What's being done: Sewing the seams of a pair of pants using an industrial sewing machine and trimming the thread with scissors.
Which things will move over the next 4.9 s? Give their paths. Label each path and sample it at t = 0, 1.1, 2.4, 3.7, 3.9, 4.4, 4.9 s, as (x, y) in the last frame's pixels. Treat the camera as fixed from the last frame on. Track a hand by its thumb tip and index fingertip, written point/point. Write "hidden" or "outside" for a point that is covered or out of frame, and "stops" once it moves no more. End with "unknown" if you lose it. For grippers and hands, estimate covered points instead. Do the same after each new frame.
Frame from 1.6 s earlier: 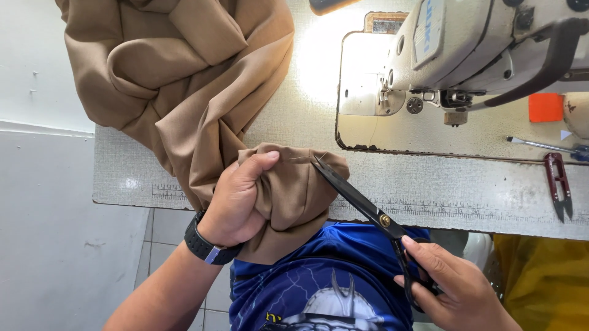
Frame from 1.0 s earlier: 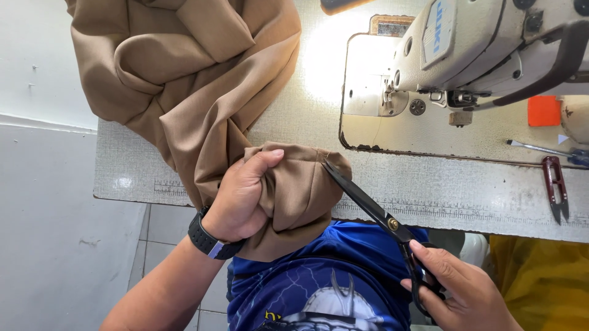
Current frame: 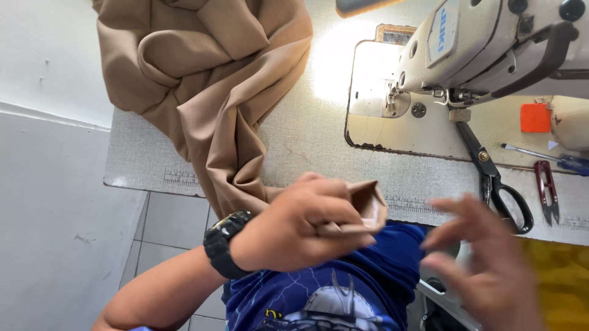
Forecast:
tan pants: (214, 92) (213, 53) (219, 66) (223, 65) (224, 69) (221, 62) (215, 62)
left hand: (367, 244)/(360, 239) (46, 48)/(46, 46) (337, 277)/(331, 195) (310, 212)/(292, 159) (313, 215)/(311, 214) (258, 195)/(273, 164) (278, 161)/(301, 125)
right hand: (427, 250)/(435, 207) (250, 113)/(247, 92) (382, 170)/(362, 168) (364, 187)/(373, 172) (357, 204)/(352, 189) (377, 201)/(363, 159) (357, 247)/(325, 205)

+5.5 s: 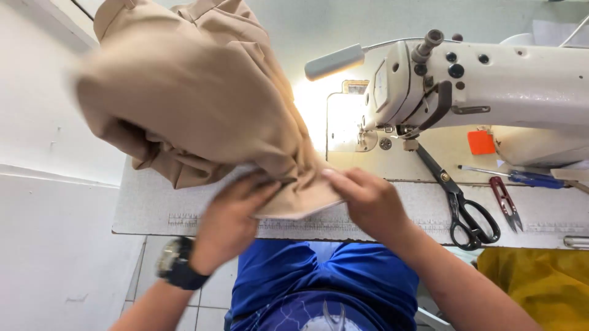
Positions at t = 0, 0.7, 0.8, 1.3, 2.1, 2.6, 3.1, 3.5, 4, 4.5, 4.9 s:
tan pants: (207, 101) (221, 118) (224, 125) (227, 131) (226, 131) (224, 132) (225, 121) (226, 118) (227, 116) (225, 118) (221, 118)
left hand: (257, 201)/(281, 184) (287, 194)/(281, 193) (289, 204)/(286, 193) (312, 215)/(309, 192) (333, 204)/(336, 203) (330, 208)/(330, 202) (330, 209)/(329, 206) (330, 208)/(331, 204) (332, 210)/(335, 203) (333, 217)/(336, 210) (332, 214)/(328, 215)
right hand: (347, 186)/(328, 176) (309, 233)/(313, 210) (310, 235)/(314, 215) (363, 199)/(356, 170) (343, 209)/(351, 208) (335, 210)/(352, 209) (335, 209)/(349, 213) (337, 210)/(348, 214) (341, 205)/(351, 212) (339, 207)/(352, 209) (341, 213)/(350, 220)

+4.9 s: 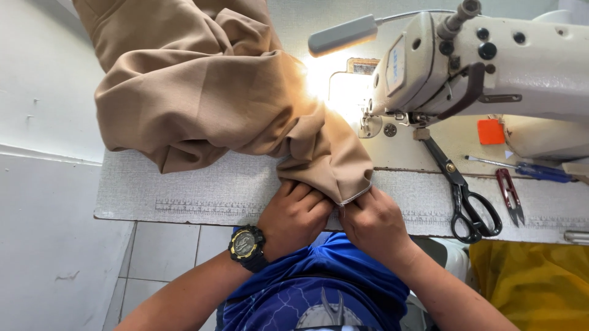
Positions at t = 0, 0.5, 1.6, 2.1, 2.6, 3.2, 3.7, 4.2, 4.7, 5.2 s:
tan pants: (212, 95) (211, 95) (291, 115) (280, 115) (285, 119) (293, 118) (244, 113) (223, 115) (221, 116) (216, 100)
left hand: (332, 205)/(328, 206) (338, 208)/(332, 207) (327, 213)/(320, 206) (322, 209)/(324, 200) (324, 208)/(323, 208) (330, 214)/(325, 215) (333, 209)/(330, 207) (320, 204)/(317, 203) (318, 202)/(318, 202) (321, 205)/(311, 210)
right hand: (341, 203)/(350, 210) (339, 211)/(346, 213) (358, 204)/(358, 215) (353, 207)/(353, 215) (350, 206)/(351, 214) (350, 212)/(350, 225) (339, 211)/(353, 222) (332, 197)/(339, 202) (341, 204)/(344, 202) (329, 223)/(325, 215)

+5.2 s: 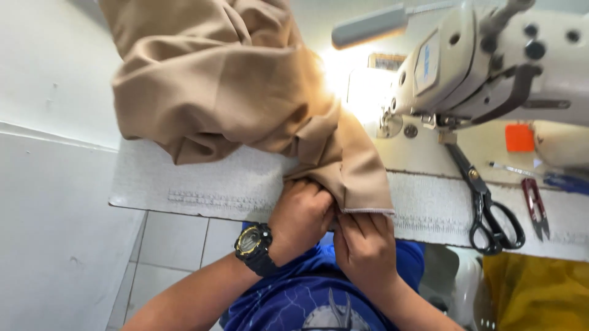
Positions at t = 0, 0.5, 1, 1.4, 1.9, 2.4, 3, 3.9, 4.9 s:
tan pants: (235, 92) (232, 87) (227, 110) (234, 120) (244, 123) (240, 121) (241, 115) (238, 104) (243, 88)
left hand: (334, 203)/(324, 208) (351, 194)/(345, 188) (365, 215)/(362, 204) (362, 205)/(359, 193) (364, 211)/(369, 191) (361, 208)/(368, 189) (371, 161)/(365, 152) (374, 123)/(359, 121) (382, 98)/(377, 86)
right hand: (342, 222)/(338, 214) (355, 226)/(353, 216) (370, 222)/(374, 213) (375, 211)/(374, 204) (390, 209)/(386, 194) (369, 216)/(370, 197) (369, 216)/(367, 202) (380, 175)/(380, 159) (385, 155)/(387, 135)

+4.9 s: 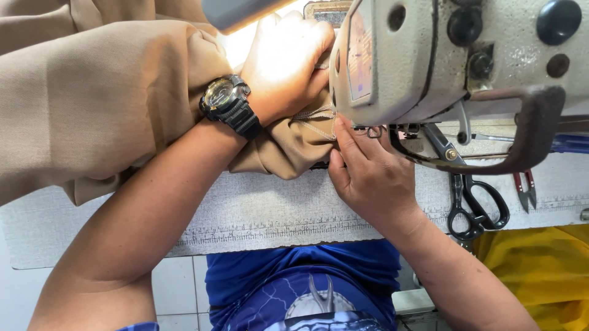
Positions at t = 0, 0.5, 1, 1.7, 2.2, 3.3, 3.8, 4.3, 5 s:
tan pants: (120, 97) (104, 107) (103, 113) (103, 117) (107, 108) (107, 108) (92, 110) (109, 122) (106, 123)
left hand: (326, 67)/(316, 52) (292, 137)/(279, 139) (288, 157)/(289, 168) (347, 191)/(325, 199) (330, 180)/(328, 140) (326, 173)/(340, 126) (290, 154)/(295, 171) (337, 213)/(325, 195) (327, 184)/(333, 148)
right hand: (337, 148)/(336, 121) (340, 147)/(335, 122) (346, 146)/(336, 122) (342, 161)/(333, 154) (348, 158)/(337, 154) (340, 155)/(339, 153) (345, 156)/(344, 156) (341, 198)/(335, 189) (343, 173)/(340, 173)

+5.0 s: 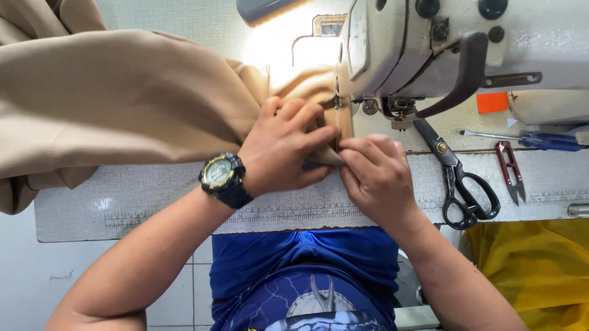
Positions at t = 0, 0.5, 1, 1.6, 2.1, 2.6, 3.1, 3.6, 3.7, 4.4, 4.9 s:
tan pants: (143, 101) (138, 97) (12, 110) (137, 87) (114, 110) (122, 108) (121, 105) (122, 104) (122, 104) (107, 104) (108, 104)
left hand: (328, 169)/(335, 134) (0, 97)/(41, 122) outside/(16, 116) (146, 82)/(139, 65) (324, 149)/(321, 147) (332, 194)/(330, 177) (317, 185)/(310, 145) (319, 195)/(335, 148) (320, 193)/(335, 146) (316, 180)/(307, 186) (319, 190)/(316, 161)
right hand: (343, 157)/(341, 157) (345, 151)/(341, 152) (344, 150)/(341, 151) (335, 150)/(342, 153) (334, 153)/(332, 151) (336, 172)/(333, 167) (336, 167)/(336, 172) (337, 173)/(337, 174) (336, 171)/(336, 173) (342, 143)/(336, 139) (334, 177)/(336, 177)

